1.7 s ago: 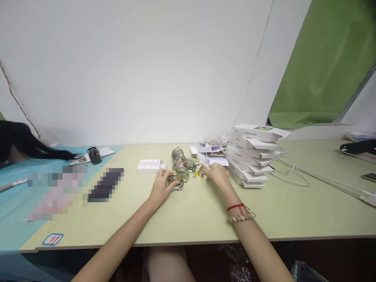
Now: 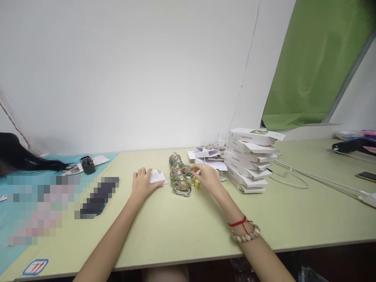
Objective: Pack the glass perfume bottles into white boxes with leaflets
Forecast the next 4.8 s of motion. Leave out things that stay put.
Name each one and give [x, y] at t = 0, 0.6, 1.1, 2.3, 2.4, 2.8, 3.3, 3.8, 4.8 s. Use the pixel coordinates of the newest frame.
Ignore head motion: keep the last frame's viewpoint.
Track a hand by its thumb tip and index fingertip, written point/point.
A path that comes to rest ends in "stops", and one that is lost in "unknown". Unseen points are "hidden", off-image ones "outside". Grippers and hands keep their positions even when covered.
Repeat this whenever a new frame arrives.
white cardboard box: [153, 177] [153, 167] [158, 172] [148, 168] [148, 167] [150, 168] [153, 166] [172, 163] [258, 124]
white cardboard insert: hidden hidden [174, 169] [196, 158] [197, 161] [204, 142] [210, 152] hidden hidden
left hand: [162, 184]/[153, 171] [158, 175]/[146, 161] [166, 179]/[158, 164] [153, 175]/[140, 162] [152, 175]/[140, 162] [154, 176]/[143, 163] [156, 175]/[145, 160] [165, 176]/[160, 162] [146, 175]/[143, 171]
right hand: [193, 173]/[192, 171] [181, 173]/[178, 172] [178, 174]/[178, 165] [214, 156]/[212, 163] [216, 156]/[214, 165] [215, 153]/[212, 156] [198, 158]/[194, 157] [182, 172]/[182, 161] [250, 135]/[252, 119]

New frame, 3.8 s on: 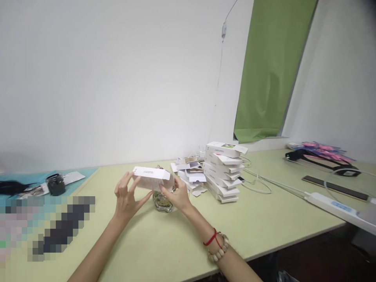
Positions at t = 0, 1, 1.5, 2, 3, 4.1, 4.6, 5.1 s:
white cardboard box: [153, 178] [226, 140] stops
amber glass perfume bottle: [163, 204] [163, 204] [162, 202] [159, 204] [161, 211] stops
small gold spray nozzle: hidden hidden hidden hidden [181, 188] [166, 182] [160, 195] [159, 198]
left hand: [146, 191]/[140, 177] [126, 192]/[123, 187] [157, 208]/[155, 196] [158, 206]/[154, 203] [159, 212]/[156, 209] stops
right hand: [162, 187]/[162, 175] [219, 150]/[220, 136] [168, 207]/[168, 199] [172, 183]/[175, 188] [183, 190]/[184, 190] [168, 184]/[168, 182] [164, 198]/[160, 194] [162, 200]/[157, 198]

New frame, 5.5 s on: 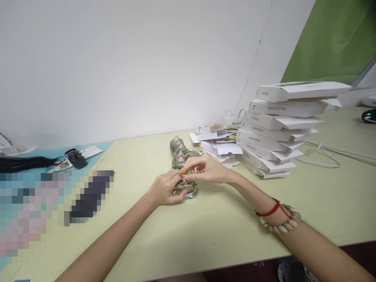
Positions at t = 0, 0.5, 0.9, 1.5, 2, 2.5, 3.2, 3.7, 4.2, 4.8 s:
amber glass perfume bottle: [186, 189] [186, 189] [186, 189] [186, 189] [186, 189] [186, 189] [185, 190] [175, 191] [159, 168] [145, 156]
yellow bottle cap: [206, 171] [206, 171] [206, 171] [206, 171] [206, 171] [201, 167] [185, 179] [173, 178] [158, 158] [143, 146]
left hand: [185, 191]/[186, 182] [185, 191]/[186, 181] [185, 191]/[185, 183] [185, 190]/[186, 181] [185, 190]/[182, 186] [185, 190]/[182, 185] [185, 191]/[181, 187] [175, 192]/[170, 183] [163, 171]/[157, 169] [143, 157]/[136, 151]
right hand: [188, 179]/[180, 175] [190, 181]/[182, 177] [190, 182]/[184, 177] [189, 183]/[184, 177] [200, 165]/[202, 164] [200, 168]/[200, 165] [187, 183]/[182, 174] [184, 176]/[184, 167] [189, 162]/[190, 163] [185, 174]/[184, 163]

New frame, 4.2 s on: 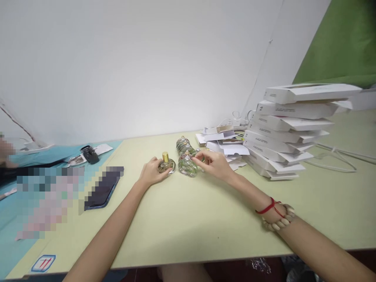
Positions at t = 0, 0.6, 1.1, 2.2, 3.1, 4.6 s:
amber glass perfume bottle: [166, 166] [154, 154] [154, 154] [154, 154] [153, 154] [151, 151]
green glass perfume bottle: [188, 167] [188, 168] [185, 173] [190, 179] stops
yellow bottle cap: [166, 157] [152, 145] [152, 145] [152, 145] [151, 144] [149, 142]
left hand: [170, 169]/[164, 167] [151, 155]/[145, 149] [185, 171]/[181, 168] [192, 181]/[190, 175] [154, 163]/[157, 157] [184, 174]/[185, 167]
right hand: [195, 160]/[196, 162] [192, 172]/[190, 162] [207, 151]/[206, 152] [192, 170]/[186, 164] [191, 172]/[185, 154] [188, 171]/[184, 161]

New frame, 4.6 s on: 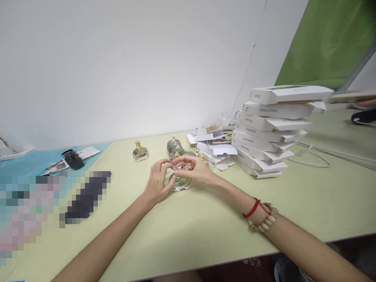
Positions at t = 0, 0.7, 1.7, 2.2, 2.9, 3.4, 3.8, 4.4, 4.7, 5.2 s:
green glass perfume bottle: [180, 182] [180, 181] [180, 181] [180, 181] [182, 181] [160, 169] [143, 162] stops
pink glass perfume bottle: [179, 164] [179, 164] [179, 164] [179, 164] [179, 164] [179, 164] [178, 164] [177, 167] [170, 175] [167, 172]
small rose-gold bottle collar: hidden [196, 150] [189, 148] [176, 168] [180, 169] [160, 160] [143, 151] stops
left hand: [174, 176]/[175, 169] [174, 179]/[176, 161] [178, 180]/[184, 165] [183, 183]/[179, 165] [184, 184]/[182, 173] [165, 170]/[161, 167] [144, 163]/[140, 158] [174, 175]/[171, 160] [169, 175]/[166, 172] [169, 174]/[164, 176]
right hand: [177, 173]/[173, 163] [196, 151]/[197, 160] [191, 151]/[188, 147] [179, 171]/[175, 166] [177, 174]/[174, 167] [185, 165]/[181, 168] [186, 164]/[183, 157] [182, 172]/[179, 165] [183, 165]/[179, 161] [165, 211]/[157, 196]

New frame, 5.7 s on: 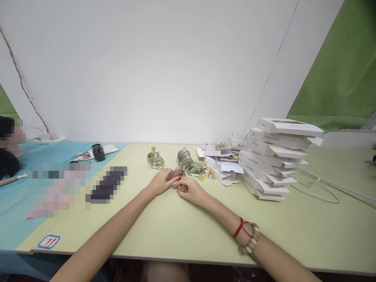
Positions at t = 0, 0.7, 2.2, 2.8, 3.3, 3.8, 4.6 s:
pink glass perfume bottle: [175, 177] [179, 180] [185, 184] stops
small gold bottle collar: [182, 188] [186, 169] [187, 174] stops
left hand: [178, 178]/[174, 179] [181, 183]/[176, 183] [184, 185]/[183, 184] stops
right hand: [180, 191]/[174, 189] [189, 170]/[186, 167] [183, 176]/[183, 164] [185, 176]/[184, 167] stops

